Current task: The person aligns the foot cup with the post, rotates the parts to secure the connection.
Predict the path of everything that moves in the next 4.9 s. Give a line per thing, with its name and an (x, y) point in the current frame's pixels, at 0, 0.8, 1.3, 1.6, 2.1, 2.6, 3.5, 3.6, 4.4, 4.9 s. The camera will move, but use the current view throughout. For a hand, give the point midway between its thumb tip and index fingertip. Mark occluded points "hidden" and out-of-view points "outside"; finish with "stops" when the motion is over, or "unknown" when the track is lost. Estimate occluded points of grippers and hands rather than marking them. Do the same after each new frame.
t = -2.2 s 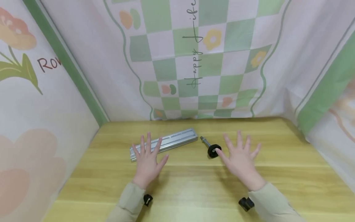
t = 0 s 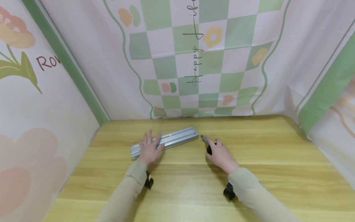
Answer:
silver aluminum profile post: (166, 142) (166, 142) (166, 142) (166, 142) (166, 142) (167, 139) (177, 128) (178, 127) (191, 130) (196, 134)
black foot cup with threaded bolt: (209, 146) (214, 141) (218, 145) (222, 147) (226, 153) (234, 154) (238, 153) stops
left hand: (170, 138) (173, 141) (173, 142) (173, 142) (175, 142) (182, 140) (185, 129) (186, 128) (196, 128) (201, 131)
right hand: (214, 144) (219, 137) (230, 138) (231, 142) (235, 147) (242, 149) (246, 149) stops

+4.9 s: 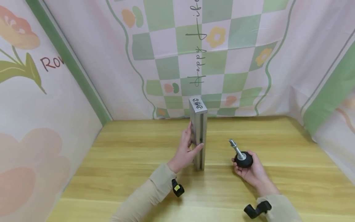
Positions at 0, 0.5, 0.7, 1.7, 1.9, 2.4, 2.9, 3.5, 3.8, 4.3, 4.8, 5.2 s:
black foot cup with threaded bolt: (241, 157) (241, 158) (239, 156) (244, 92) (241, 90) (236, 84) (233, 78) (220, 73) (217, 74) (211, 76) (210, 76) (205, 78)
left hand: (204, 132) (207, 136) (208, 138) (207, 141) stops
right hand: (249, 153) (249, 153) (247, 150) (254, 76) (249, 73) (240, 69) (230, 69) (214, 68) (210, 71) (204, 75) (201, 76) (198, 77)

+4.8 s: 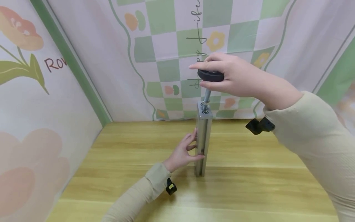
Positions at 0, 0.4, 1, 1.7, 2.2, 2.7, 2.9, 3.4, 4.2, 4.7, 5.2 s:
right hand: (202, 78) (199, 79) (213, 56) (218, 63) (217, 66) (218, 66) (217, 70) (218, 75) (213, 78) (218, 70) (218, 64)

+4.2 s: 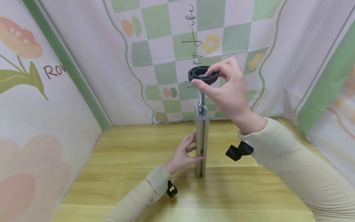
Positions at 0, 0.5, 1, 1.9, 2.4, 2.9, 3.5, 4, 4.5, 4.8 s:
right hand: (208, 80) (212, 72) (212, 66) (215, 71) (216, 74) (215, 76) (207, 80) (215, 67) (214, 62) (213, 70)

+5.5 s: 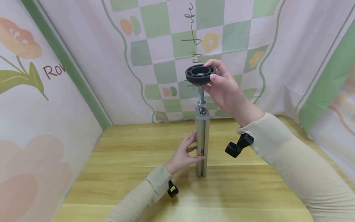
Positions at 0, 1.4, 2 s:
right hand: (215, 71) (219, 64) (211, 63)

